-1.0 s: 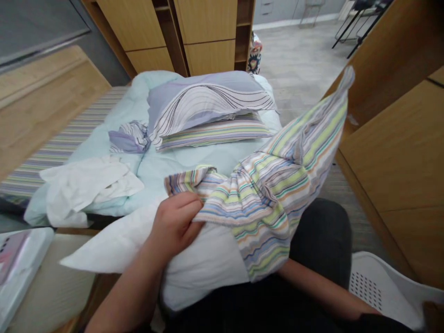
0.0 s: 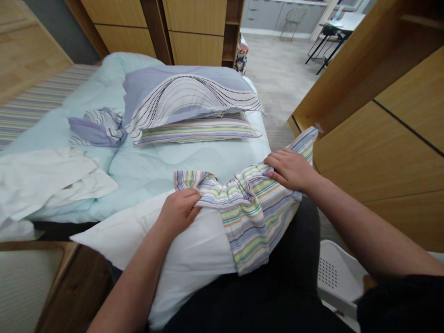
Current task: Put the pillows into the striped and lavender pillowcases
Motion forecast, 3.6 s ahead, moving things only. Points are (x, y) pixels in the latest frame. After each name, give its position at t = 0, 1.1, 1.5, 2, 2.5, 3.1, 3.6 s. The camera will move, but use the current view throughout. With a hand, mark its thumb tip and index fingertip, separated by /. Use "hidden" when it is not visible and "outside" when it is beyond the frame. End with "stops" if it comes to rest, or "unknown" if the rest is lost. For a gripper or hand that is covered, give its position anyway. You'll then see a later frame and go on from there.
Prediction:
white pillow: (194, 245) (181, 245) (185, 219) (182, 214) (165, 184) (158, 169) (148, 163)
multicolor striped pillowcase: (258, 205) (260, 200) (244, 173) (249, 173) (257, 165) (249, 157) (248, 163)
left hand: (201, 202)/(198, 209) (174, 188)/(167, 196) (160, 175)/(159, 167) (155, 222)/(154, 229) unknown
right hand: (262, 175)/(263, 168) (289, 142)/(292, 149) (277, 168)/(275, 153) (239, 214)/(237, 210) (229, 191)/(224, 192) (263, 175)/(263, 157) (264, 173)/(268, 173)

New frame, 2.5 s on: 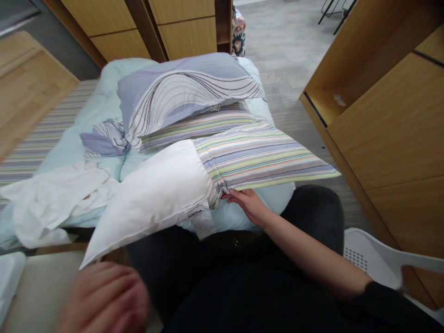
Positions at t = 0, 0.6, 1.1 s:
white pillow: (163, 190) (157, 174) (146, 170)
multicolor striped pillowcase: (257, 159) (249, 151) (248, 158)
right hand: (229, 190)/(224, 191) (266, 169)/(264, 150) (267, 167)/(272, 166)

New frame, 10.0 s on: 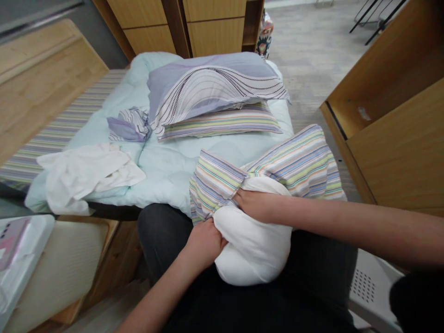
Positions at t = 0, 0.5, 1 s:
white pillow: (253, 240) (249, 208) (241, 186)
multicolor striped pillowcase: (281, 168) (287, 178) (285, 177)
left hand: (228, 234)/(222, 231) (221, 221)/(221, 219) (239, 223)/(225, 220)
right hand: (240, 214)/(229, 204) (234, 278)/(225, 269) (246, 202)/(240, 195)

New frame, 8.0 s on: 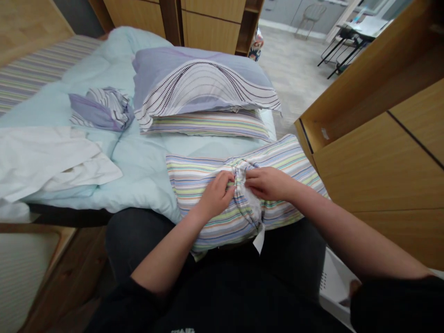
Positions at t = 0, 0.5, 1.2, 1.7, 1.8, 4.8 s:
white pillow: (247, 192) hidden hidden (255, 207) (255, 207) hidden
multicolor striped pillowcase: (250, 199) (257, 187) (255, 191) (256, 190) (256, 190) (254, 195)
left hand: (235, 186)/(237, 182) (232, 186)/(236, 181) (244, 203)/(244, 189) (244, 211)/(244, 208) (241, 211)/(244, 208) (193, 181)/(190, 178)
right hand: (249, 186)/(246, 187) (222, 208)/(222, 206) (259, 258)/(263, 247) (264, 244)/(269, 234) (262, 241)/(268, 233) (301, 167)/(312, 158)

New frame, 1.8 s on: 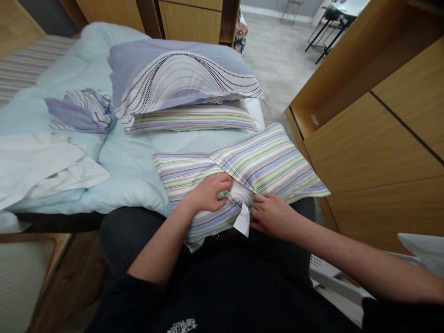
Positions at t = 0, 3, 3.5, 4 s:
multicolor striped pillowcase: (241, 178) (242, 183) (243, 179) (231, 173)
left hand: (228, 198)/(231, 195) (182, 176)/(179, 173) (164, 176)/(160, 161) (138, 191)/(130, 195)
right hand: (251, 225)/(256, 217) (286, 152)/(296, 142) (312, 154)/(298, 156) (296, 164)/(296, 166)

